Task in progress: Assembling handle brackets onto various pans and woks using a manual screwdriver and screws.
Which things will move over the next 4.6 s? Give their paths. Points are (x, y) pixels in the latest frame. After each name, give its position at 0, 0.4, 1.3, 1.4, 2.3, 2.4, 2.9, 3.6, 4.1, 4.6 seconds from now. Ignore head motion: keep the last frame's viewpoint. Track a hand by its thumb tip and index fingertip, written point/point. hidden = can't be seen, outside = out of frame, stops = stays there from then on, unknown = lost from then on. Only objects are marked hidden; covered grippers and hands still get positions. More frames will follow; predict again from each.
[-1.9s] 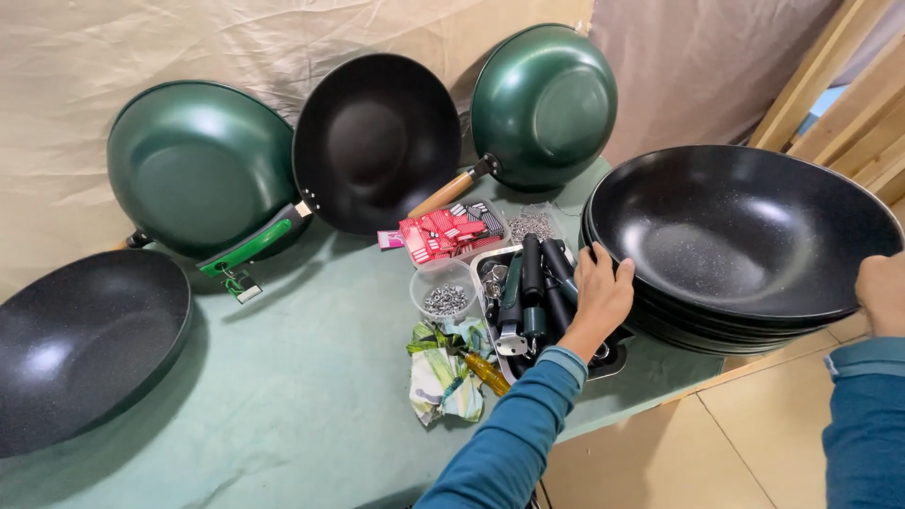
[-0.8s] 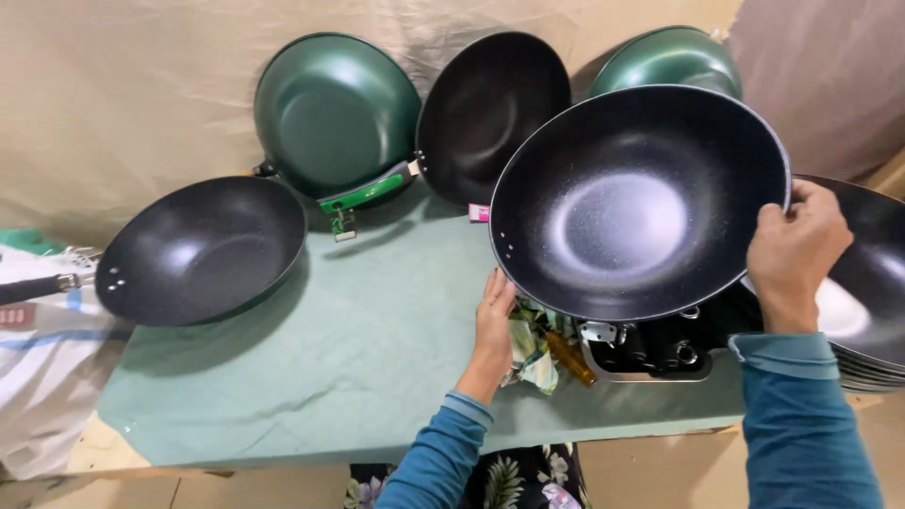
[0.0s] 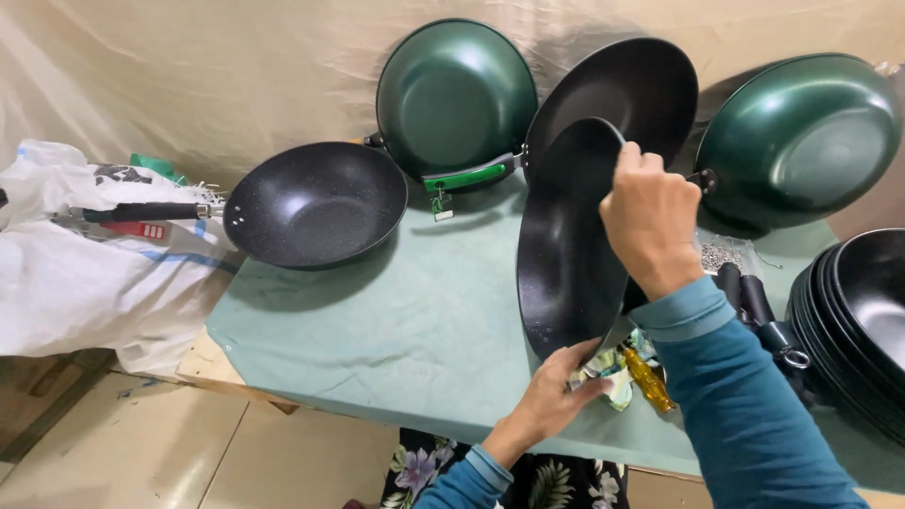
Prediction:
green handleless wok with black interior: (577, 243) (489, 260) (452, 312) (460, 308) (478, 294) (478, 294) (478, 295) (479, 296) (480, 296) (488, 302)
green and white patterned cloth: (615, 370) (615, 370) (597, 335) (596, 337) (560, 365) (547, 375) (555, 377) (555, 377) (534, 376) (510, 395)
yellow-handled screwdriver: (643, 376) (643, 376) (643, 376) (643, 376) (569, 376) (561, 376) (620, 398) (640, 389) stops
left hand: (607, 378)/(598, 339) (516, 361)/(525, 332) (389, 368)/(391, 356) (393, 360)/(399, 344) (393, 326)/(405, 320) (392, 325)/(405, 318) (392, 325)/(405, 319) (394, 327)/(406, 318) (392, 325)/(406, 320) (407, 330)/(415, 325)
right hand: (635, 185)/(632, 165) (428, 192)/(452, 189) (567, 346)/(587, 325) (560, 367)/(584, 340) (535, 373)/(544, 372) (550, 382)/(560, 365) (630, 437)/(631, 408) (633, 425)/(632, 402) (520, 382)/(572, 332) (511, 388)/(516, 363)

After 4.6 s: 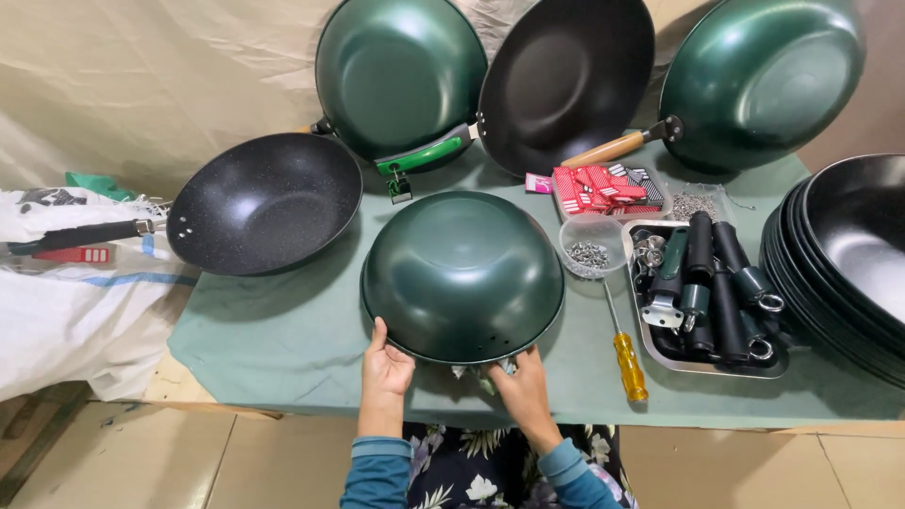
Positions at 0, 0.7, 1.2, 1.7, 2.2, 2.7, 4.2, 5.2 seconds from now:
green and white patterned cloth: (484, 372) (485, 377) (480, 353) stops
shiny metal handle bracket: hidden hidden hidden (648, 247) (642, 233) (476, 235) (478, 244) (478, 244)
left hand: (380, 318)/(388, 311) (384, 311)/(388, 309) (421, 302)/(400, 281) (618, 266)/(628, 251) (615, 263)/(625, 241) (453, 252)/(468, 233) (571, 229)/(563, 225) (568, 225)/(564, 220)
right hand: (489, 363)/(492, 337) (507, 374)/(513, 363) (562, 339)/(559, 322) (652, 258)/(660, 241) (650, 234)/(650, 228) (482, 249)/(476, 239) (585, 247)/(584, 249) (578, 241)/(573, 242)

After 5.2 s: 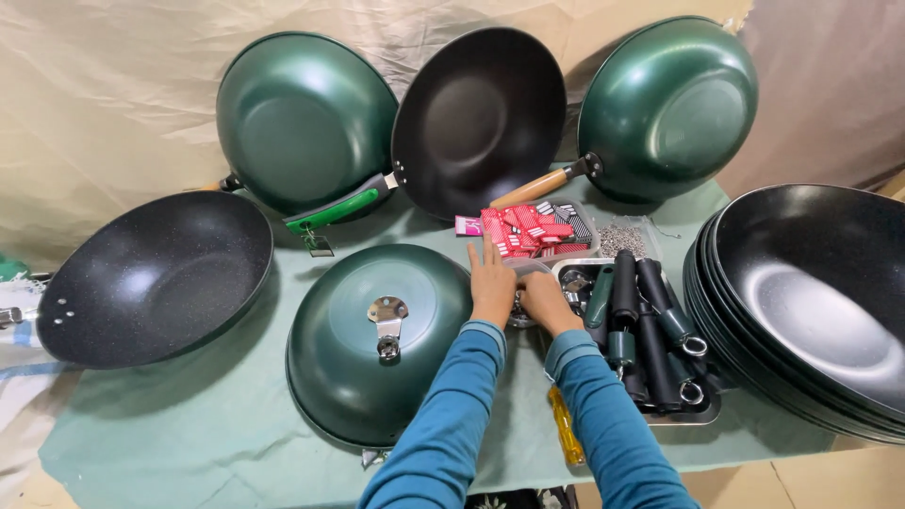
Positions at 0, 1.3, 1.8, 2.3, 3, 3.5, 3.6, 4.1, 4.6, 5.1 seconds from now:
green handleless wok with black interior: (386, 344) (386, 344) (386, 344) (386, 344) (406, 343) (390, 345) (386, 351) (385, 368) stops
shiny metal handle bracket: (387, 325) (387, 325) (387, 325) (387, 325) (393, 342) (429, 393) (423, 416) (387, 494) stops
left hand: (505, 277)/(502, 270) (502, 274)/(498, 273) (516, 271)/(512, 268) (511, 291)/(504, 280) (375, 453)/(387, 454) (369, 449)/(363, 448) (368, 450)/(360, 444) (387, 452)/(411, 456) (400, 454)/(410, 453) (406, 456)/(418, 463)
right hand: (520, 289)/(516, 288) (517, 286)/(518, 290) (516, 271)/(519, 273) (511, 262)/(499, 266) (418, 311)/(421, 311) (463, 354)/(464, 360) (459, 374)/(461, 381) (424, 438)/(427, 447) (422, 441)/(433, 449) (419, 443)/(436, 455)

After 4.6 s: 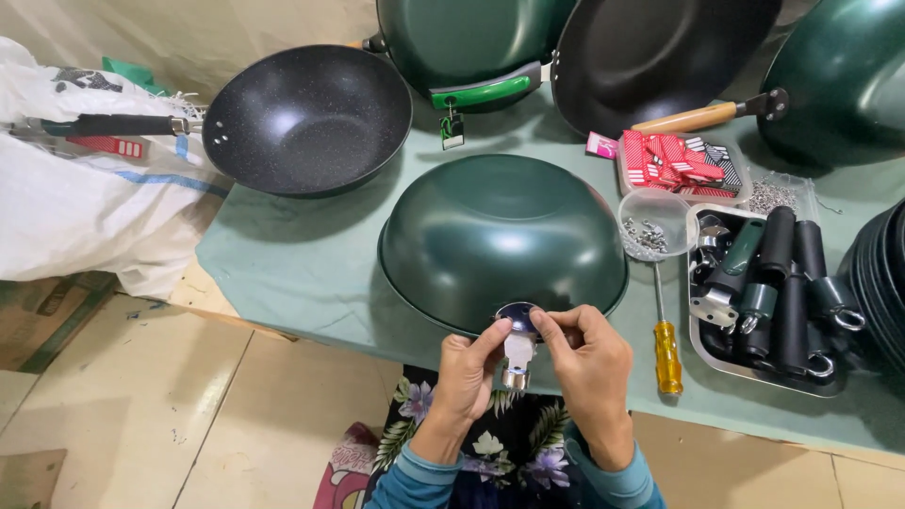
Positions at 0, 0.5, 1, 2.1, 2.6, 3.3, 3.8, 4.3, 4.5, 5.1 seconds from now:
right hand: (537, 317)/(544, 327) (533, 318)/(546, 332) (539, 352)/(555, 394) (528, 355)/(558, 388) (529, 354)/(560, 389) (574, 359)/(568, 330) (572, 363)/(572, 331) (569, 345)/(568, 333) (567, 343)/(569, 339) (541, 321)/(542, 302)

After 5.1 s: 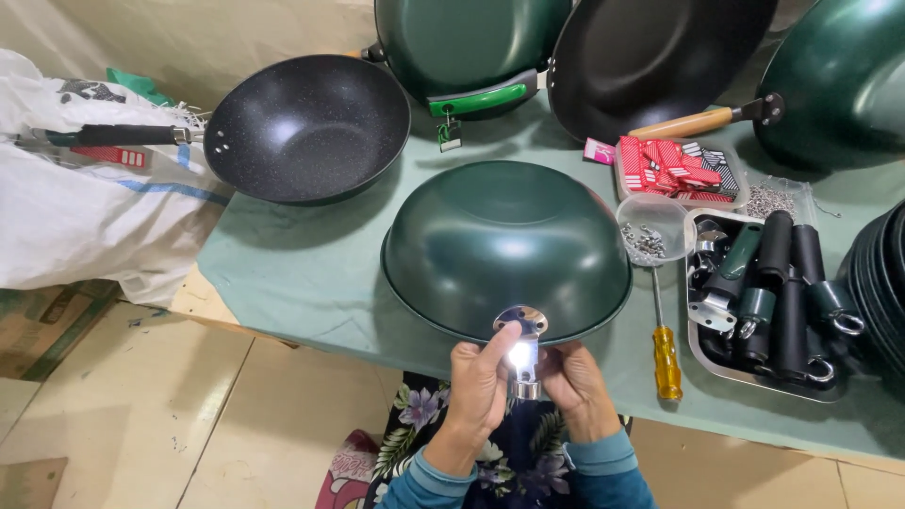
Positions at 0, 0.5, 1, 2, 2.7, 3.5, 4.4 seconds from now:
small silver screw and nut: hidden hidden hidden (636, 346) (525, 313) stops
left hand: (517, 328)/(524, 328) (517, 326)/(523, 322) (514, 326)/(518, 328) (517, 327)/(523, 341) (519, 327)/(525, 337) (517, 326)/(527, 347) (517, 329)/(511, 363)
right hand: (539, 326)/(541, 306) (548, 317)/(533, 301) (544, 326)/(529, 309) (651, 347)/(661, 329) (540, 329)/(535, 310) (532, 319)/(524, 315) (532, 320)/(529, 305)

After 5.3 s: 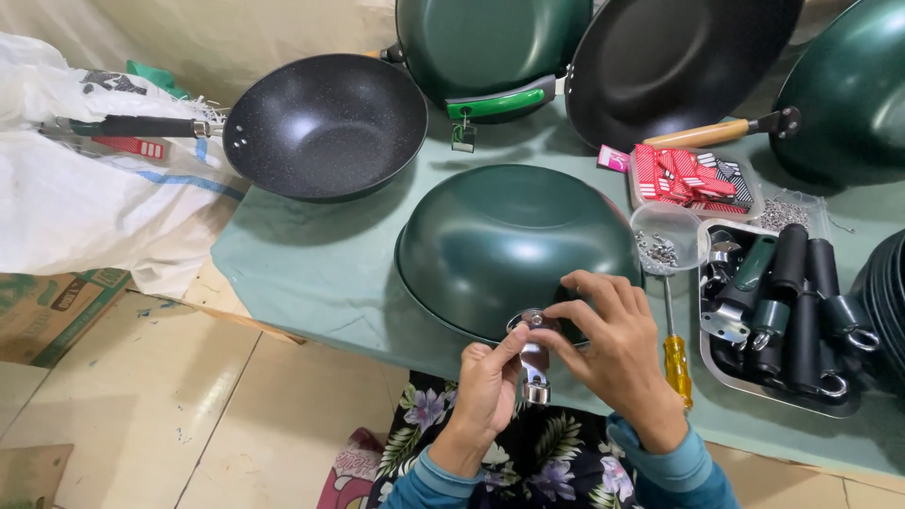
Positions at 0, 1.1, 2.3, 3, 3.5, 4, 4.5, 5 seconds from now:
shiny metal handle bracket: (533, 355) (533, 355) (537, 357) (533, 354) (527, 356) (561, 336) stops
left hand: (523, 329)/(536, 340) (526, 328)/(529, 352) (528, 329)/(523, 361) (526, 327)/(525, 360) (508, 351)/(497, 341) (574, 320)/(587, 315) (658, 228)/(654, 229) (640, 215)/(633, 212)
right hand: (529, 331)/(552, 311) (589, 328)/(543, 312) (545, 326)/(541, 312) (540, 321)/(539, 323) (532, 328)/(533, 329) (593, 295)/(593, 289) (664, 240)/(661, 240) (656, 226)/(651, 233)

